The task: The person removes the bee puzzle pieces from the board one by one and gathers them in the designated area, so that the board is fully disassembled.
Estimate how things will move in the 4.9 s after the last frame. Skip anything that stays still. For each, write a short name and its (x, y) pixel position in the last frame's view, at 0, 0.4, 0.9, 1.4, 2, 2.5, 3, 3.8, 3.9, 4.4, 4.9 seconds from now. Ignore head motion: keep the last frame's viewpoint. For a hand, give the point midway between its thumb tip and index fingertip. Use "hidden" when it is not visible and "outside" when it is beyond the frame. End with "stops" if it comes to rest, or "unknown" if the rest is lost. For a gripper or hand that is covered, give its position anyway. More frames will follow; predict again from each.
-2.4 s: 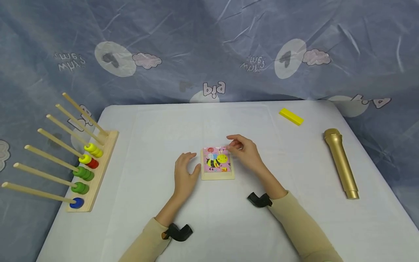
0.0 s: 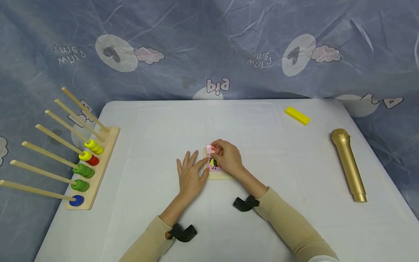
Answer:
pink corner puzzle piece with red mark: (211, 149) (211, 149) (213, 143) (242, 138) (243, 143) stops
right hand: (216, 151) (216, 150) (221, 142) (249, 136) (251, 141) (251, 141) (255, 139) (234, 140) (229, 142) (224, 147) (224, 148)

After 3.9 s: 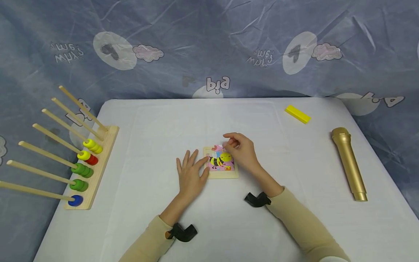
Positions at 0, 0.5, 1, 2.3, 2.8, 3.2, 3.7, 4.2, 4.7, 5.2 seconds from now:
pink edge puzzle piece with heart: (220, 148) (219, 148) (219, 148) (219, 148) (219, 148) (219, 149) (219, 149) (219, 150) (218, 149) (239, 134)
right hand: (230, 141) (224, 146) (224, 147) (225, 148) (226, 149) (226, 148) (226, 148) (226, 149) (226, 148) (249, 134)

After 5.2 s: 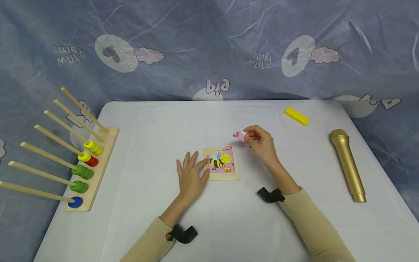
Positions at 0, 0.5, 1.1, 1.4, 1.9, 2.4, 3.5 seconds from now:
pink edge puzzle piece with heart: (239, 135) (257, 141) (254, 143) (254, 144) (254, 143) hidden (254, 144)
right hand: (249, 135) (266, 139) (263, 141) (263, 141) (264, 139) (253, 139) (233, 149)

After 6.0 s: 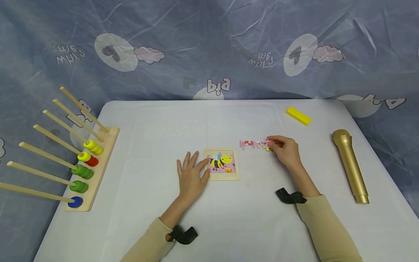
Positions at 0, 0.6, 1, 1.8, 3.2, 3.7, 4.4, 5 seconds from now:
right hand: (274, 141) (273, 142) (273, 142) (270, 135) (218, 158) stops

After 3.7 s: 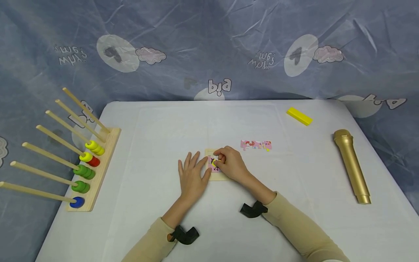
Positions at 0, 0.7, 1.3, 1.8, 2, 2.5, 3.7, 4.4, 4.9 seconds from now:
puzzle piece with bee tail: (213, 159) (213, 160) (214, 159) (215, 156) (221, 151) (246, 144) (245, 153) stops
right hand: (220, 160) (219, 160) (220, 159) (222, 154) (229, 148) (253, 140) (254, 151) stops

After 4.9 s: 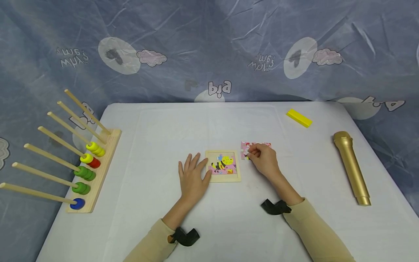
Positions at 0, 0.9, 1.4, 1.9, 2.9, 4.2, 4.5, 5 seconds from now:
puzzle piece with bee wing and stripes: (222, 161) (222, 161) (222, 161) (223, 161) (222, 160) (233, 148) (258, 142) (260, 151)
right hand: (254, 154) (235, 152) (228, 158) (227, 161) (228, 162) (241, 147) (265, 141) (268, 150)

